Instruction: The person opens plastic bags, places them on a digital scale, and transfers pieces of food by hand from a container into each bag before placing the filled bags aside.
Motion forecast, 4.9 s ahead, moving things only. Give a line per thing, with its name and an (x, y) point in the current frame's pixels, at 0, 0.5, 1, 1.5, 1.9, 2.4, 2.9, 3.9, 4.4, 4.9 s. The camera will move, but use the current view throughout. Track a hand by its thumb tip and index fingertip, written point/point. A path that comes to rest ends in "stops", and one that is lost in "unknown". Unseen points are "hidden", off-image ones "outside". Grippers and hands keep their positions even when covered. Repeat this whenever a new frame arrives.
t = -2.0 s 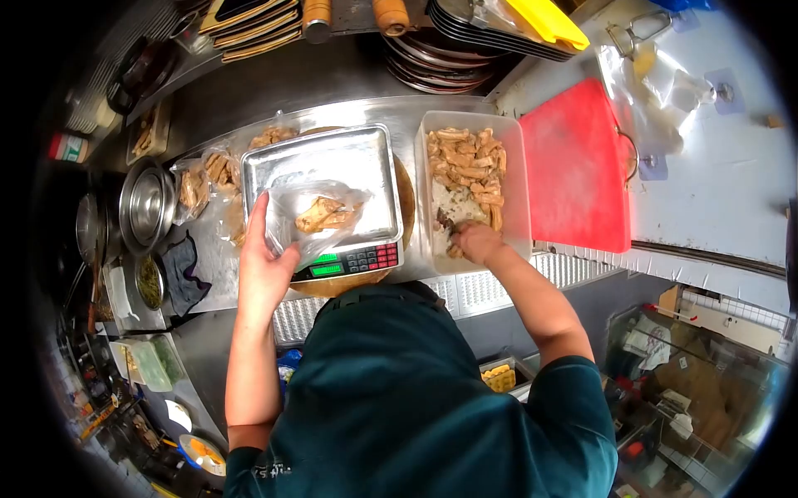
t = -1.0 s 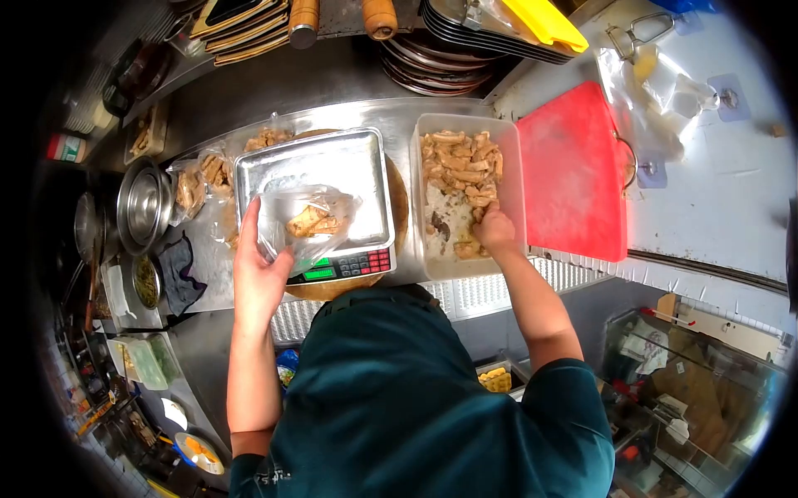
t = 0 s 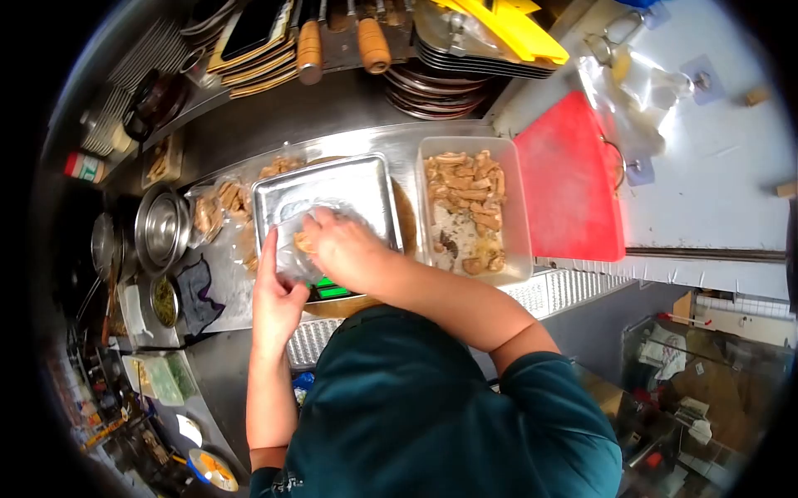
clear plastic bag: (297, 247) (302, 234) (315, 238) (316, 238) (326, 236) (308, 229) (292, 246) (293, 236) (302, 233) (311, 211)
handful of tan food pieces: (303, 240) (310, 224) (326, 220) (326, 220) hidden hidden hidden hidden hidden hidden
handful of tan food pieces: hidden hidden hidden (450, 182) (450, 190) (451, 196) (286, 252) hidden hidden hidden
left hand: (300, 291)/(275, 232) (278, 259)/(269, 224) (276, 274)/(265, 227) (282, 280)/(270, 226) (345, 281)/(315, 245) (290, 263)/(269, 244) (263, 286)/(253, 249) (250, 274)/(240, 236) (244, 265)/(237, 225) (273, 259)/(263, 221)
right hand: (318, 251)/(313, 224) (339, 234)/(334, 207) (366, 247)/(356, 227) (444, 198)/(439, 185) (446, 205)/(447, 185) (449, 204)/(452, 187) (297, 265)/(283, 243) (310, 234)/(301, 193) (331, 179)/(330, 176) (335, 200)/(333, 182)

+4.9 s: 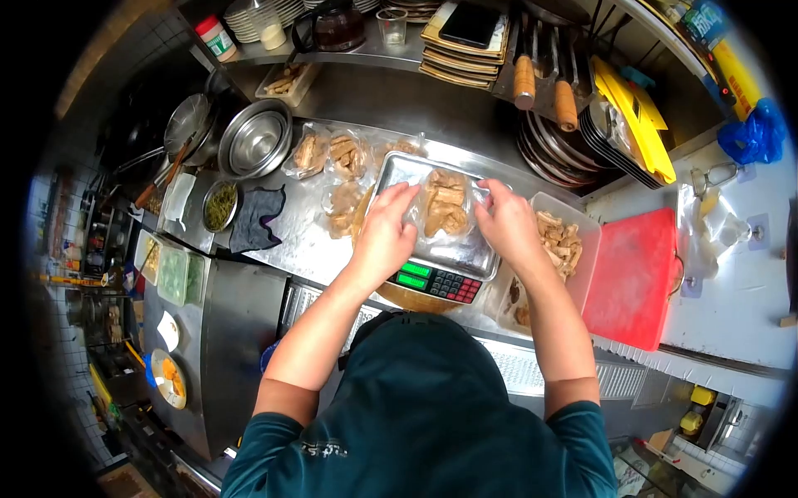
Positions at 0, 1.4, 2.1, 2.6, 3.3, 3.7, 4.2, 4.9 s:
clear plastic bag: (445, 203) (447, 219) (440, 220) stops
tan food strip: hidden hidden hidden (551, 281) (548, 283) (545, 259) (436, 199) (439, 192)
left hand: (404, 223)/(414, 187) (426, 222)/(411, 188) (388, 190)/(377, 172) (340, 218)/(335, 200) (337, 229)/(332, 215) (342, 232)/(338, 217) (324, 244)/(319, 230) (321, 244)/(316, 230)
right hand: (480, 205)/(484, 190) (482, 216)/(497, 193) (562, 264)/(572, 238) (542, 306)/(547, 286) (547, 295)/(554, 289) (543, 281)/(549, 260) (452, 225)/(444, 214) (456, 224)/(449, 211)

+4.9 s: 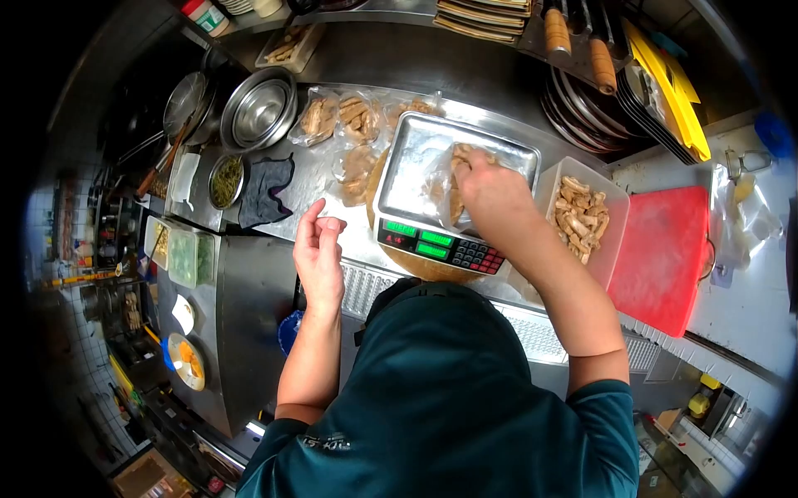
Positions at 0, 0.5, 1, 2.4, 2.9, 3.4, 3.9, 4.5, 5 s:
clear plastic bag: (456, 187) (456, 187) (391, 170) (357, 174) stops
clear plastic bag: hidden hidden hidden hidden hidden (741, 227) (626, 257) (490, 175) (446, 197)
left hand: (331, 219)/(325, 202) (428, 222)/(392, 175) (298, 170)/(294, 147) (288, 219)/(278, 211) (290, 199)/(286, 181) (294, 211)/(290, 191) (362, 225)/(357, 191) (435, 172)/(450, 172) (408, 196)/(367, 168)
right hand: (482, 192)/(473, 177) (515, 160)/(540, 130) (425, 108)/(418, 93) (652, 216)/(652, 199) (725, 232)/(723, 231) (740, 239)/(742, 230) (616, 288)/(610, 279) (509, 225)/(500, 197) (483, 202)/(482, 191)

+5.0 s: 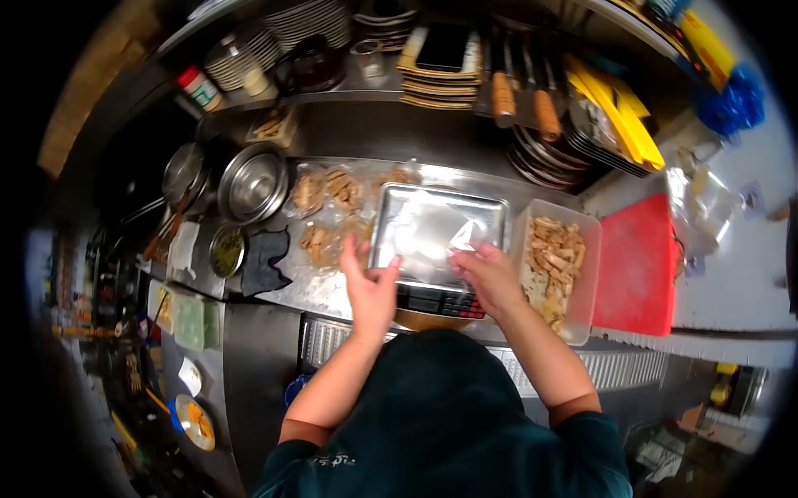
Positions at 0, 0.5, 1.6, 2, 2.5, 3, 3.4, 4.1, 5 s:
clear plastic bag: (426, 255) (430, 281) (468, 257) (470, 254) (430, 251) (445, 257) (446, 258) (438, 243) (450, 253)
dark gray cloth: (266, 261) (266, 261) (261, 261) (247, 267) (259, 259) stops
pair of tan food strips: hidden hidden hidden hidden hidden hidden hidden (545, 265) (463, 258)
left hand: (395, 259)/(358, 237) (409, 270)/(414, 269) (283, 257)/(270, 246) (260, 225)/(254, 222) (388, 237)/(390, 233) (416, 252)/(419, 244) (400, 267)/(412, 259) (404, 263)/(410, 251) (417, 279)/(423, 251)
right hand: (458, 255)/(457, 246) (454, 273)/(459, 271) (506, 256)/(505, 262) (519, 250)/(505, 255) (491, 252)/(489, 243) (461, 264)/(463, 247) (529, 263)/(529, 248) (541, 270)/(548, 260) (483, 271)/(481, 251)

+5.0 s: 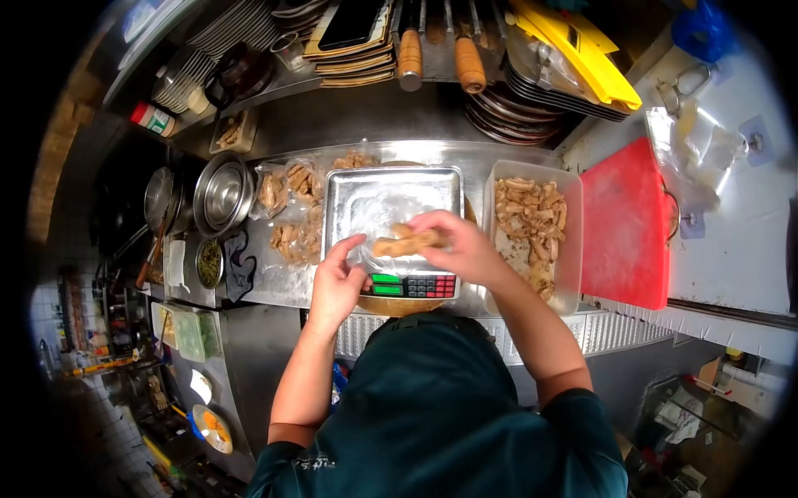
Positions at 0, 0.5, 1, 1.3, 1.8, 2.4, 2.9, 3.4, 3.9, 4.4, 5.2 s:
clear plastic bag: (393, 237) (371, 231) (375, 231) (375, 231) (373, 231) (374, 232) (374, 233) (374, 233) (375, 233) (376, 233) (373, 252)
pair of tan food strips: (407, 240) (386, 243) (386, 243) (386, 243) (386, 243) (386, 243) (386, 243) (386, 243) (386, 243) (386, 243) hidden
handful of tan food pieces: hidden hidden hidden hidden (530, 273) (532, 269) (528, 267) (527, 256) (519, 264) (518, 262) (391, 265)
left hand: (360, 269)/(364, 238) (331, 272)/(339, 242) (332, 263)/(336, 235) (334, 263)/(338, 234) (333, 267)/(336, 236) (334, 268)/(336, 236) (335, 273)/(338, 240) (335, 271)/(339, 238) (338, 272)/(343, 240) (341, 273)/(346, 238) (340, 286)/(347, 248)
right hand: (420, 254)/(416, 232) (490, 242)/(492, 226) (531, 261)/(543, 244) (548, 241)/(556, 225) (544, 252)/(548, 235) (540, 253)/(541, 242) (519, 269)/(541, 232) (520, 264)/(544, 232) (516, 271)/(526, 235) (517, 270)/(528, 235) (395, 265)/(366, 249)

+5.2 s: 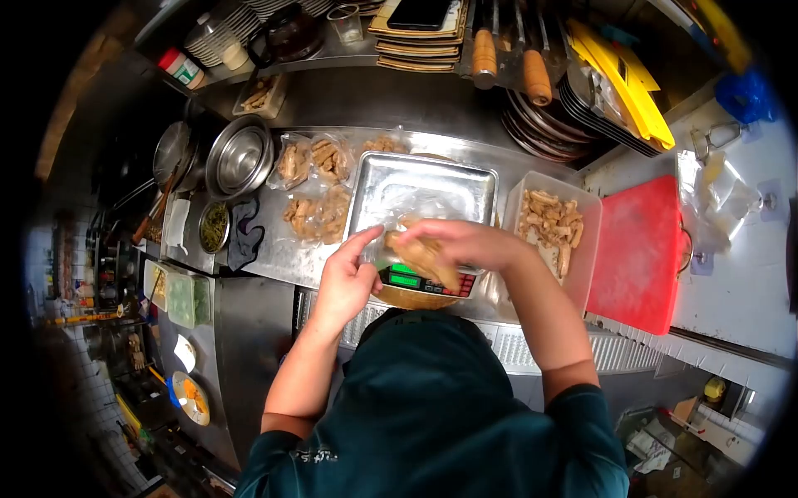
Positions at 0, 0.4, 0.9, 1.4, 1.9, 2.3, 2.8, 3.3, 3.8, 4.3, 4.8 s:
clear plastic bag: (405, 240) (392, 226) (404, 221) (407, 224) (411, 223) (411, 223) (411, 223) (400, 223) (384, 227) (385, 224) (397, 215)
handful of tan food pieces: (424, 256) (397, 224) (404, 218) hidden hidden hidden hidden hidden hidden hidden hidden
handful of tan food pieces: hidden hidden hidden (552, 265) (542, 256) (540, 269) (513, 234) (528, 260) (369, 256) (380, 223) (390, 225)
left hand: (369, 270)/(381, 233) (354, 259)/(362, 220) (354, 259)/(367, 224) (354, 242)/(351, 208) (359, 240)/(349, 209) (358, 241)/(346, 210) (355, 243)/(345, 210) (356, 247)/(347, 212) (343, 253)/(343, 213) (346, 244)/(347, 210) (352, 236)/(344, 209)
right hand: (435, 257)/(402, 236) (412, 230)/(415, 194) (510, 272)/(502, 258) (558, 257)/(565, 256) (538, 260)/(546, 255) (538, 269)/(543, 261) (509, 237)/(512, 239) (531, 246)/(528, 244) (396, 265)/(382, 245) (402, 232)/(396, 201) (475, 232)/(479, 207)

